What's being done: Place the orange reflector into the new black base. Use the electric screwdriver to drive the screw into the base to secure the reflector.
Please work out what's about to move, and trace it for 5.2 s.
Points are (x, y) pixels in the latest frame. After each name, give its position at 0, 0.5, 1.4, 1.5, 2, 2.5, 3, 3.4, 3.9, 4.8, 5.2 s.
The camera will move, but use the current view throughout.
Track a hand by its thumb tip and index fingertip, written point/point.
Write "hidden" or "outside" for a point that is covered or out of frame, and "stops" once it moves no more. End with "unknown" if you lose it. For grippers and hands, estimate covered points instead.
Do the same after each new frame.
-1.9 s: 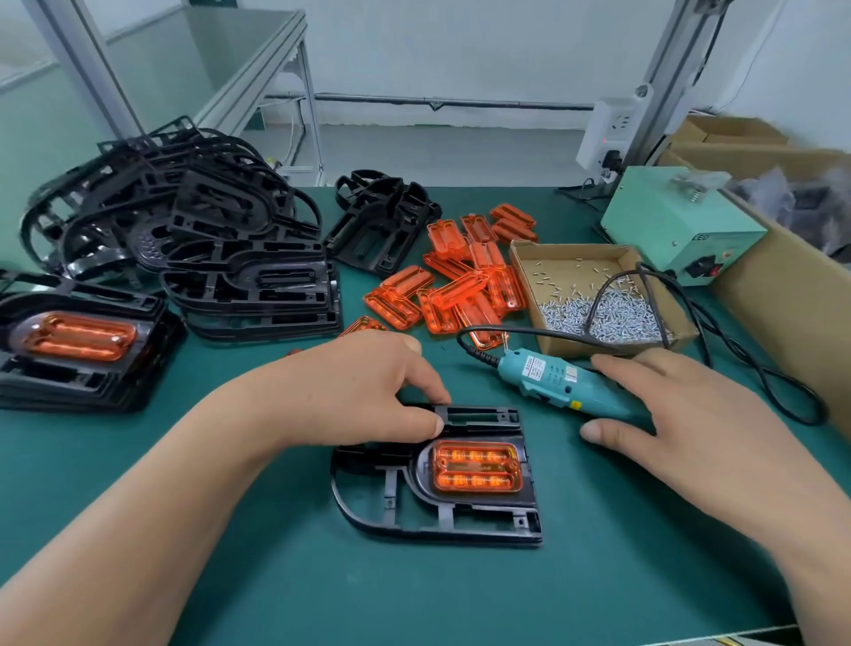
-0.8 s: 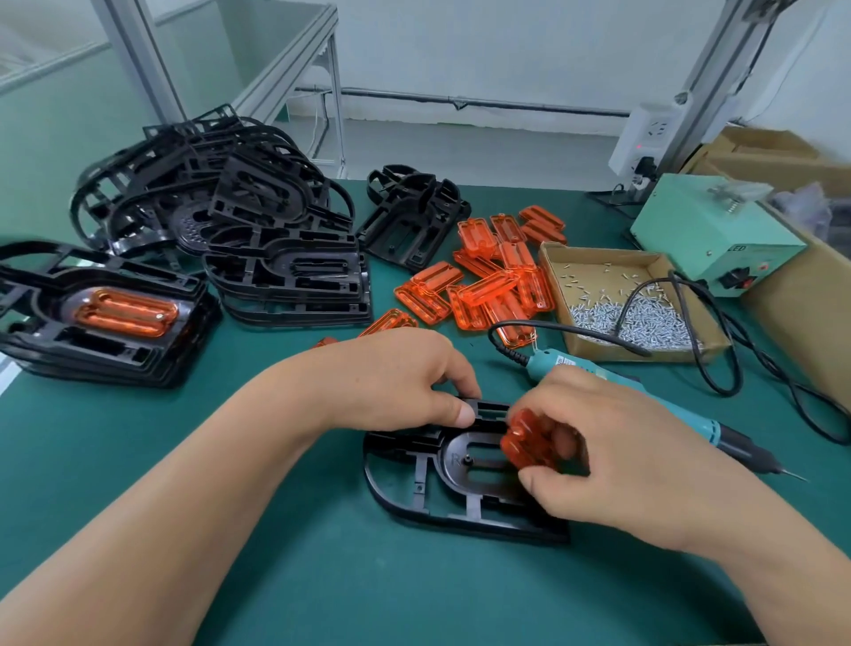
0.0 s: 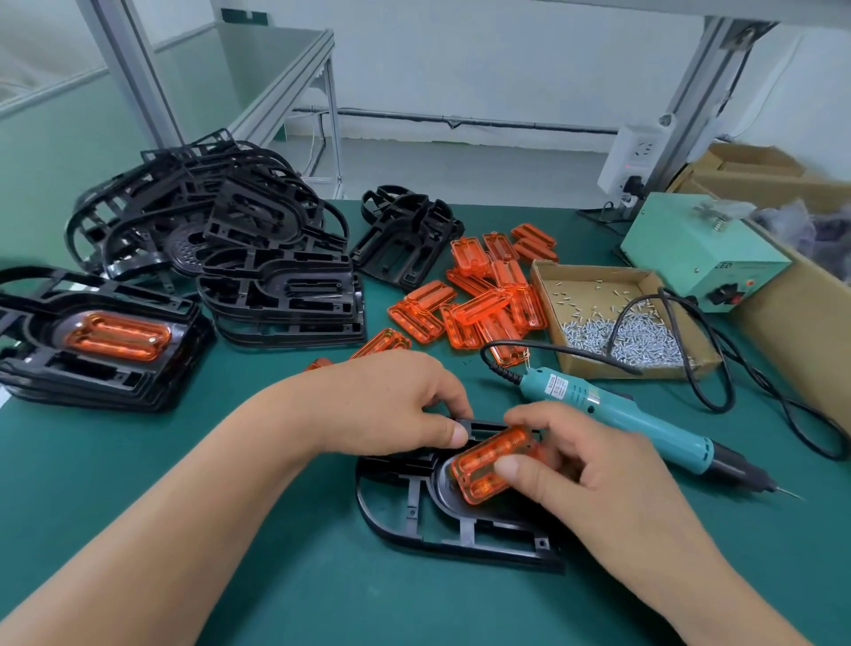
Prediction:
teal electric screwdriver: (641, 426) (641, 426) (641, 426) (641, 426) (641, 426) (641, 424) (733, 295) (719, 297) (717, 311) (709, 312) (687, 324)
orange reflector: (493, 464) (497, 481) stops
left hand: (467, 430)/(470, 420) (466, 430)/(473, 418) (478, 465)/(473, 417) (477, 465)/(473, 419) (478, 466)/(473, 418) (437, 355)/(478, 353) (500, 355)/(496, 355) (489, 355)/(509, 348) (501, 361)/(510, 356) (491, 362)/(502, 356) (501, 364)/(526, 345)
right hand: (507, 475)/(505, 419) (508, 490)/(503, 460) (519, 512)/(517, 474) (523, 514)/(524, 477) (514, 503)/(513, 476) (611, 447)/(628, 410) (678, 324)/(665, 303) (727, 236)/(712, 252) (713, 257)/(698, 266) (710, 249)/(683, 271) (712, 265)/(673, 286)

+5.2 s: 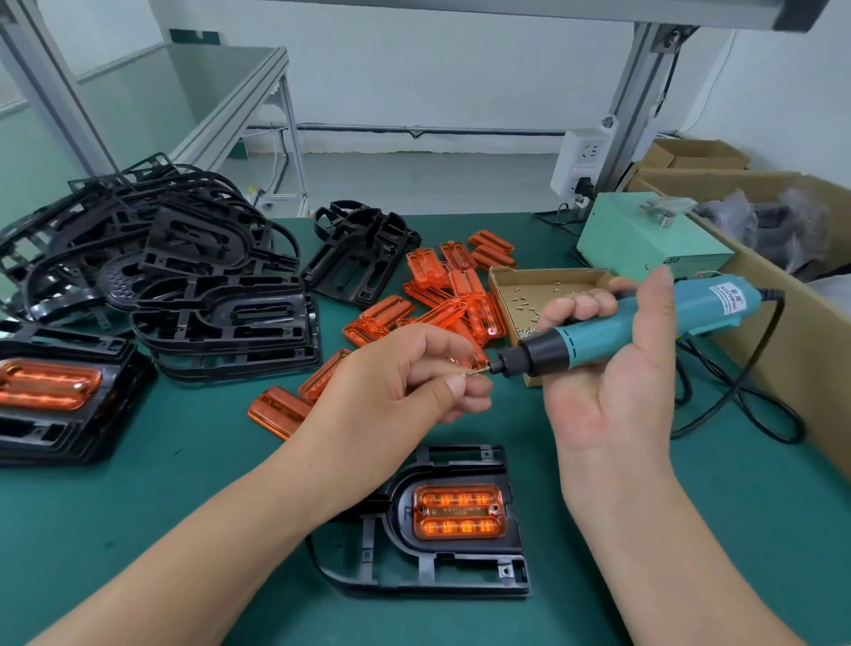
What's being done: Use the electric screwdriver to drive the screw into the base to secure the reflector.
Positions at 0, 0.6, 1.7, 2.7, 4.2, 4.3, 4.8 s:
teal electric screwdriver: (632, 328) (663, 352) (597, 331) (736, 301) (706, 325) (686, 322) (628, 292)
small silver screw: (469, 373) (508, 491) (497, 509) stops
left hand: (454, 382)/(474, 361) (464, 485)/(474, 424) (467, 485)/(466, 447) (469, 454)/(472, 417) (493, 339)/(489, 329) (459, 354)/(463, 337) (425, 358)/(434, 358)
right hand: (650, 266)/(616, 289) (629, 316)/(616, 330) (485, 385)/(496, 386) (722, 256)/(700, 261) (684, 282)/(688, 290) (659, 279)/(662, 286) (613, 243)/(610, 251)

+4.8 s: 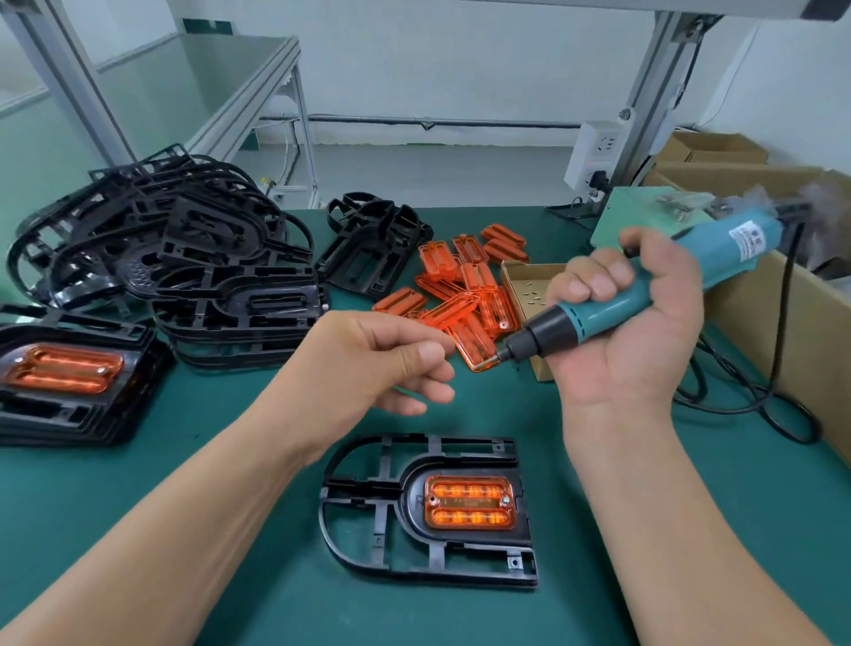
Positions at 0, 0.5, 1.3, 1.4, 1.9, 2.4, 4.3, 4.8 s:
teal electric screwdriver: (645, 286) (658, 296) (652, 299) (652, 299) (637, 302) (585, 310) hidden (701, 292)
black plastic base: (428, 509) (428, 509) (428, 509) (428, 509) (428, 509) (428, 509) (429, 517) (452, 512)
small silver screw: hidden (476, 370) (472, 374) (473, 375) (470, 372) (450, 447) (433, 503) hidden
left hand: (439, 349)/(448, 350) (456, 385)/(466, 382) (463, 381)/(475, 366) (461, 381)/(476, 367) (452, 381)/(471, 367) (424, 381)/(440, 385) (431, 449)/(418, 452) (473, 576)/(486, 422)
right hand: (630, 237)/(627, 244) (644, 247)/(638, 252) (637, 248)/(632, 260) (634, 251)/(632, 263) (627, 243)/(609, 266) (554, 266)/(548, 281) unknown

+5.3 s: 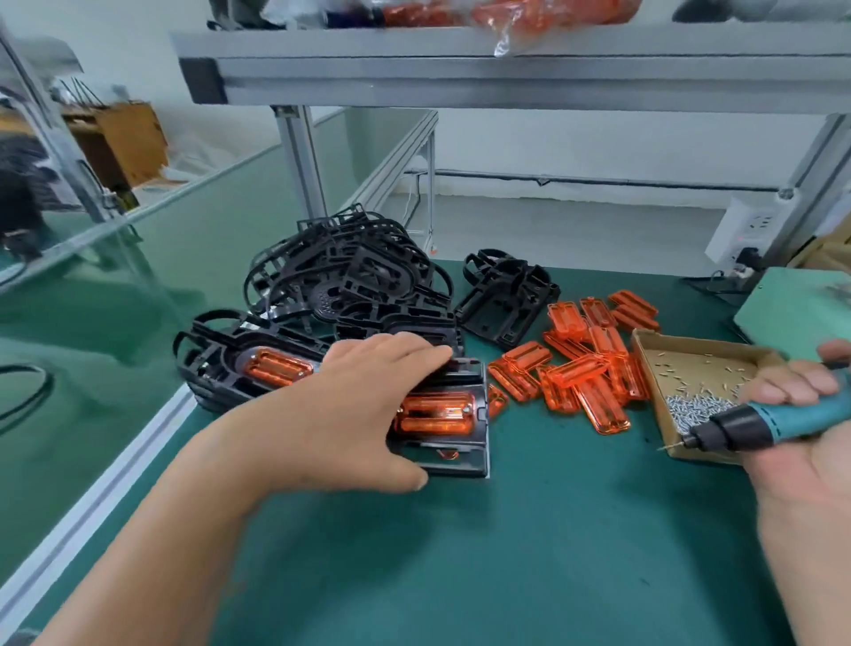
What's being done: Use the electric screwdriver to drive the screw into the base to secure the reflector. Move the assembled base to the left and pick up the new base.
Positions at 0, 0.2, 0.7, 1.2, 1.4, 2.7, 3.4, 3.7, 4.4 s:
teal electric screwdriver: hidden hidden hidden hidden hidden hidden outside outside (843, 549)
black plastic base: (396, 326) (396, 326) (396, 326) (396, 326) (396, 326) hidden (444, 331) (541, 486) (570, 530)

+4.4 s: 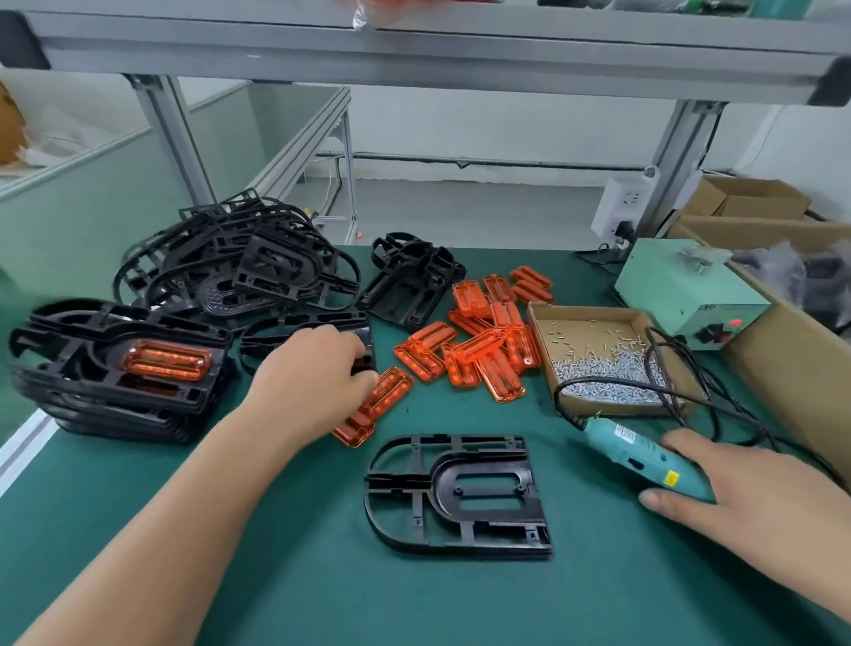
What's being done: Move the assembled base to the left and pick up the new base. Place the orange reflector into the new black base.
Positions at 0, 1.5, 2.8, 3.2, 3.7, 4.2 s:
teal electric screwdriver: (678, 476) (691, 486) (691, 486) (691, 486) (696, 475) (672, 469)
orange reflector: (384, 393) (469, 452) (493, 491) (482, 494) (487, 503) (487, 501)
left hand: (371, 373)/(352, 368) (447, 419)/(459, 424) (446, 404)/(450, 411) (475, 469)/(468, 432) (471, 472)/(465, 447) (557, 339)/(562, 342)
right hand: (662, 501)/(660, 462) (497, 484)/(477, 423) (499, 472)/(494, 471) (482, 464)/(495, 466) (593, 480)/(595, 476) (650, 486)/(647, 430)

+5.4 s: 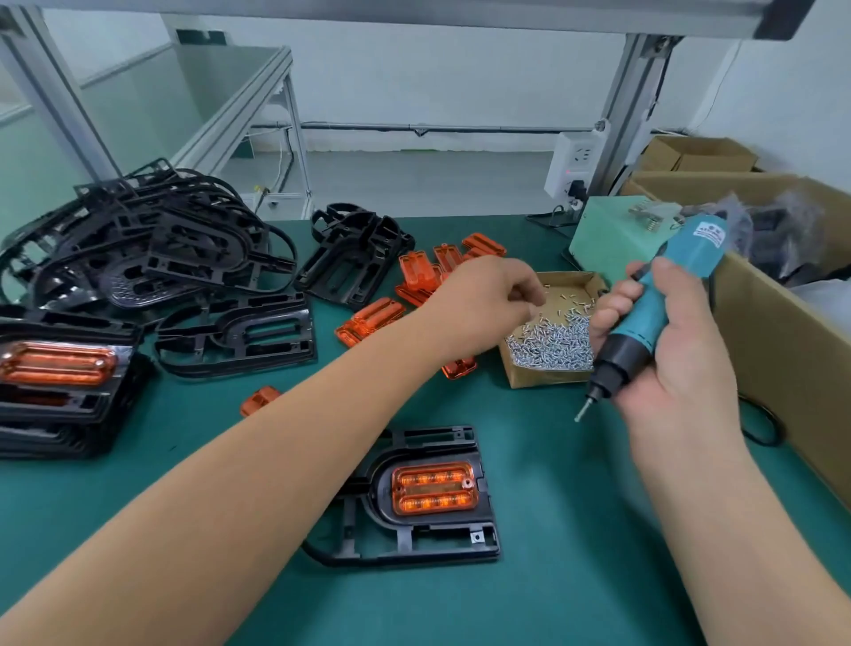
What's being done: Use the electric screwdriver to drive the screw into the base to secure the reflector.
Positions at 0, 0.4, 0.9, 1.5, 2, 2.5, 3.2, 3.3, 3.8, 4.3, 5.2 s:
teal electric screwdriver: (654, 309) (587, 279) (616, 297) (612, 301) (616, 299) (618, 299) (620, 303) (617, 302) (619, 300) (599, 312) (603, 313)
small silver screw: hidden hidden hidden (440, 370) (441, 374) (442, 373) (444, 375) (445, 375) (442, 372) (452, 371) (476, 452)
left hand: (527, 308)/(535, 305) (415, 336)/(418, 348) (430, 374)/(428, 377) (435, 370)/(429, 387) (439, 387)/(448, 373) (440, 385)/(446, 372) (441, 386)/(446, 371) (439, 387)/(445, 372) (438, 383)/(441, 370) (441, 380)/(444, 369) (437, 414)/(438, 413)
right hand: (644, 261)/(627, 271) (572, 241)/(567, 249) (597, 250)/(590, 260) (598, 252)/(587, 264) (597, 252)/(587, 262) (599, 253)/(590, 264) (600, 260)/(590, 270) (597, 260)/(588, 270) (601, 252)/(585, 264) (618, 263)/(578, 277) (568, 286)/(564, 294)

